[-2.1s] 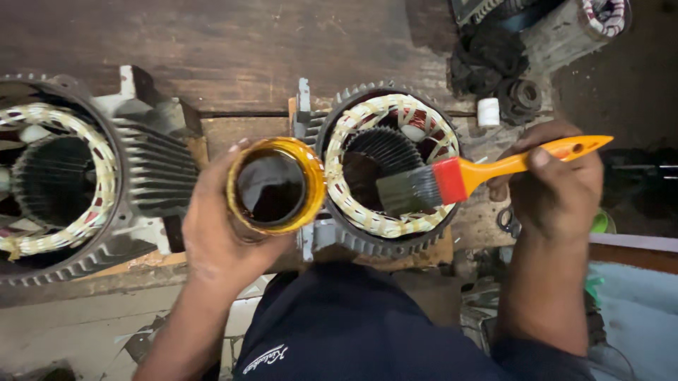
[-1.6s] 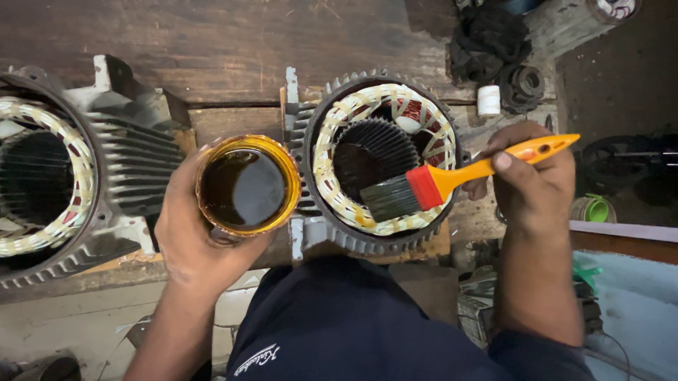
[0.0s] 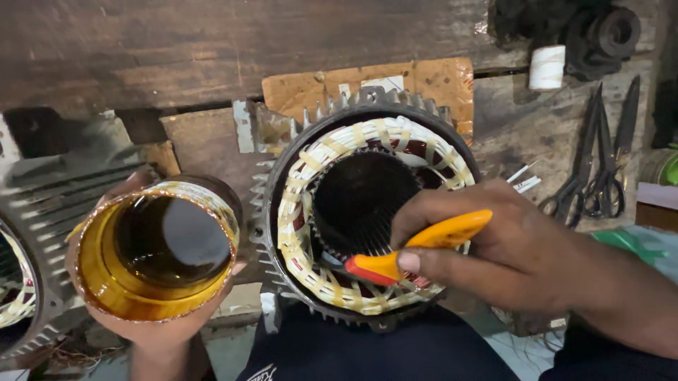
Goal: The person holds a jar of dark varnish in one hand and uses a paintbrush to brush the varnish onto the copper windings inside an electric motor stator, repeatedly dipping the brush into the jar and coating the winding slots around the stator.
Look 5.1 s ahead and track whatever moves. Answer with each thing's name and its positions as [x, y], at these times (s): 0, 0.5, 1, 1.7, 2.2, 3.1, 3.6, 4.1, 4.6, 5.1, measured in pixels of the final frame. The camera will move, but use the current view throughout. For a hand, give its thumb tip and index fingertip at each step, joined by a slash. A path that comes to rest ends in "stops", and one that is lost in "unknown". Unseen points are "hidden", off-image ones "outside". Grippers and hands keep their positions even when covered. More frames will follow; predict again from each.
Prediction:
jar of dark varnish: [159, 249] [168, 247] [171, 249] [169, 257] [185, 253] [239, 265] [247, 258] [197, 250] [195, 251] [192, 259]
orange-handled paintbrush: [403, 257] [395, 249] [406, 256] [416, 228] [489, 207] [383, 231] [552, 187] [547, 227] [508, 264] [488, 258]
left hand: [238, 274]/[96, 226] [245, 271]/[109, 222] [251, 265]/[114, 214] [241, 279]/[111, 220] [246, 288]/[128, 223] [271, 289]/[154, 232] [274, 281]/[160, 229] [243, 274]/[129, 213] [240, 288]/[143, 213] [246, 298]/[142, 210]
right hand: [428, 265]/[417, 254] [423, 257]/[406, 248] [432, 261]/[419, 252] [418, 220]/[412, 215] [493, 206]/[474, 174] [428, 229]/[424, 191] outside [625, 259]/[621, 227] [555, 313]/[502, 274] [521, 323]/[482, 275]

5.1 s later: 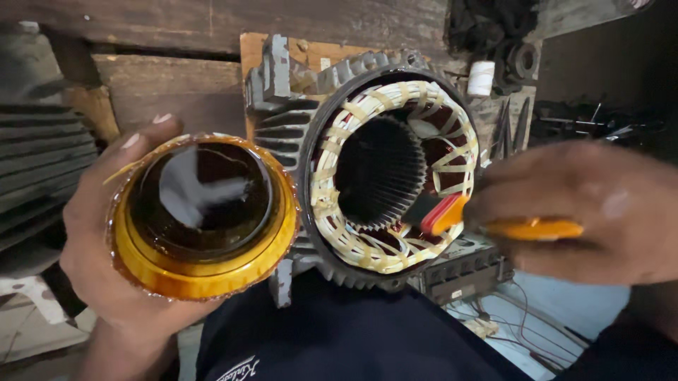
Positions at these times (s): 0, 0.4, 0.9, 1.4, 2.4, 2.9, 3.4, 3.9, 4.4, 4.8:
jar of dark varnish: [202, 216] [214, 223] [222, 239] [223, 253] [249, 263] [310, 274] [413, 276] [402, 262] [409, 237] [384, 233]
orange-handled paintbrush: [475, 217] [470, 215] [481, 196] [536, 168] [520, 218] [665, 223] [552, 309] [569, 208] [613, 140] [585, 155]
left hand: [262, 262]/[139, 149] [274, 263]/[144, 149] [282, 280]/[145, 165] [283, 290]/[140, 190] [292, 293]/[184, 193] [336, 296]/[261, 232] [395, 294]/[395, 263] [392, 284]/[370, 254] [395, 260]/[386, 216] [384, 252]/[351, 213]
right hand: [504, 265]/[468, 232] [489, 266]/[471, 233] [515, 246]/[476, 193] [585, 175]/[572, 152] [554, 269]/[543, 244] outside [554, 301]/[574, 278] [625, 183]/[648, 153] outside [657, 160]/[642, 149]

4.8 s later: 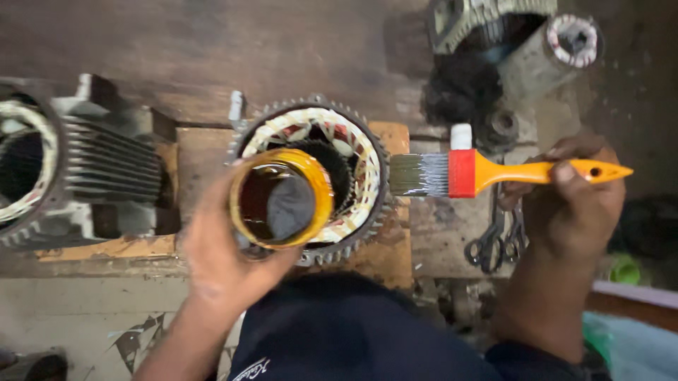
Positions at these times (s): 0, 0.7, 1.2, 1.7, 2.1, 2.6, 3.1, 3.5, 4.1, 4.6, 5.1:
jar of dark varnish: [280, 201] [249, 203] [241, 208] [243, 211] [244, 213] [236, 214] [230, 215] [237, 218] [234, 228] [226, 232] [215, 234]
orange-handled paintbrush: [502, 173] [444, 219] [429, 224] [409, 233] [426, 207] [426, 184] [415, 220] [424, 213] [447, 203] [424, 166] [420, 168]
left hand: [297, 231]/[233, 164] [284, 230]/[212, 170] [278, 233]/[205, 175] [279, 235]/[208, 175] [278, 240]/[208, 176] [270, 241]/[198, 174] [272, 242]/[198, 180] [274, 244]/[201, 179] [275, 256]/[195, 190] [269, 258]/[187, 196] [263, 258]/[174, 200]
right hand: [563, 168]/[555, 162] [463, 221]/[471, 214] [440, 237]/[449, 229] [417, 249]/[425, 242] [426, 204]/[439, 201] [429, 176]/[432, 172] [423, 207]/[428, 208] [425, 204]/[437, 206] [468, 197]/[476, 194] [451, 151]/[455, 145] [436, 179]/[435, 162]

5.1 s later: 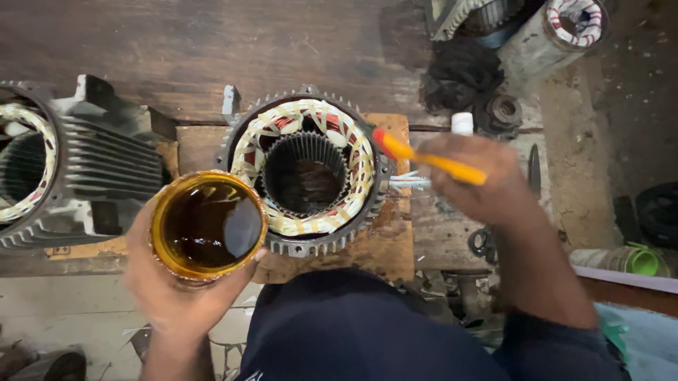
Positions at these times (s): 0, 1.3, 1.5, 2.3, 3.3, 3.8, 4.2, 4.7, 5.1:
jar of dark varnish: [208, 225] [256, 199] [275, 188] [271, 184] [257, 188] [185, 201] [168, 215] [178, 224] [187, 217]
orange-handled paintbrush: [415, 156] [483, 165] [470, 144] [380, 120] [473, 104] [430, 94] [427, 97] [386, 136] [367, 142]
left hand: [257, 249]/[166, 192] [276, 230]/[208, 168] [291, 226]/[228, 153] [284, 221]/[216, 150] [272, 223]/[201, 155] [231, 221]/[135, 178] [218, 231]/[123, 191] [220, 242]/[133, 200] [218, 244]/[142, 186]
right hand: [431, 167]/[430, 149] [547, 140]/[524, 145] [521, 135]/[507, 109] [396, 88]/[406, 76] [535, 76]/[522, 67] [459, 72]/[458, 70] [456, 76]/[459, 75] [388, 143]/[390, 121] [377, 150]/[376, 131]

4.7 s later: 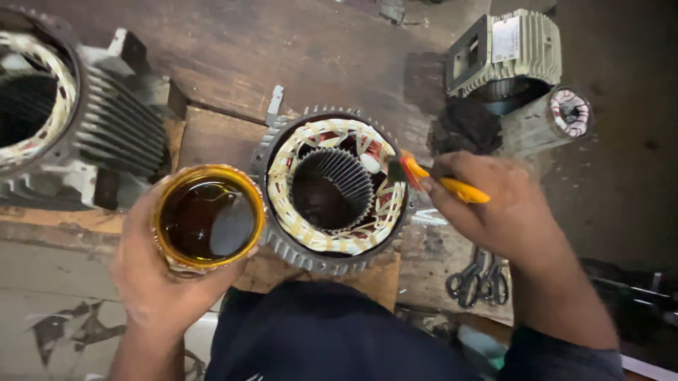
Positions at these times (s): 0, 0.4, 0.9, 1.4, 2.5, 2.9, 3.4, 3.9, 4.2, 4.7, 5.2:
jar of dark varnish: [208, 218] [217, 211] [214, 203] [228, 199] [226, 198] [227, 198] [216, 202] [265, 213] [270, 231] [266, 218] [204, 204]
orange-handled paintbrush: [429, 178] [416, 180] [409, 185] [416, 181] [425, 198] [410, 180] [473, 198] [326, 201] [323, 203] [386, 152] [394, 125]
left hand: [244, 244]/[169, 182] [239, 246]/[178, 169] [229, 241]/[184, 151] [239, 239]/[201, 147] [238, 237]/[202, 147] [238, 236]/[201, 151] [229, 240]/[193, 155] [264, 251]/[236, 165] [274, 272]/[230, 186] [272, 255]/[224, 180] [238, 232]/[162, 172]
right hand: [429, 184]/[436, 165] [425, 190]/[429, 173] [412, 201]/[420, 186] [417, 200]/[423, 184] [427, 209]/[437, 191] [414, 204]/[420, 192] [501, 219]/[503, 205] [326, 204]/[338, 189] [326, 191]/[338, 177] [411, 121]/[424, 114] [429, 105]/[418, 101]

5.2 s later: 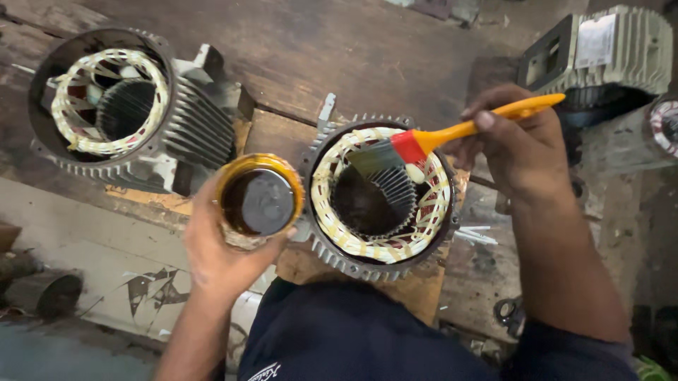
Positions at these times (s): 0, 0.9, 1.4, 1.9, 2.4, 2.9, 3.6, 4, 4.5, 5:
jar of dark varnish: [258, 199] [235, 215] [242, 222] [243, 237] [242, 241] [247, 239] [254, 207] [259, 198] [269, 191] [287, 182]
orange-handled paintbrush: [445, 135] [424, 131] [409, 163] [391, 191] [422, 172] [423, 168] [433, 163] [460, 195] [493, 161] [535, 206]
left hand: [286, 227]/[227, 168] [276, 241]/[214, 184] [282, 250]/[220, 192] [281, 266]/[221, 208] [280, 270]/[211, 211] [280, 270]/[221, 204] [270, 245]/[233, 165] [272, 236]/[244, 154] [277, 226]/[256, 147] [288, 222]/[273, 138]
right hand: [485, 117]/[474, 112] [426, 130]/[423, 116] [424, 185]/[417, 164] [414, 207]/[399, 188] [420, 183]/[418, 167] [421, 183]/[420, 167] [438, 187]/[436, 169] [460, 199]/[470, 186] [509, 167]/[519, 161] [572, 221]/[597, 212]

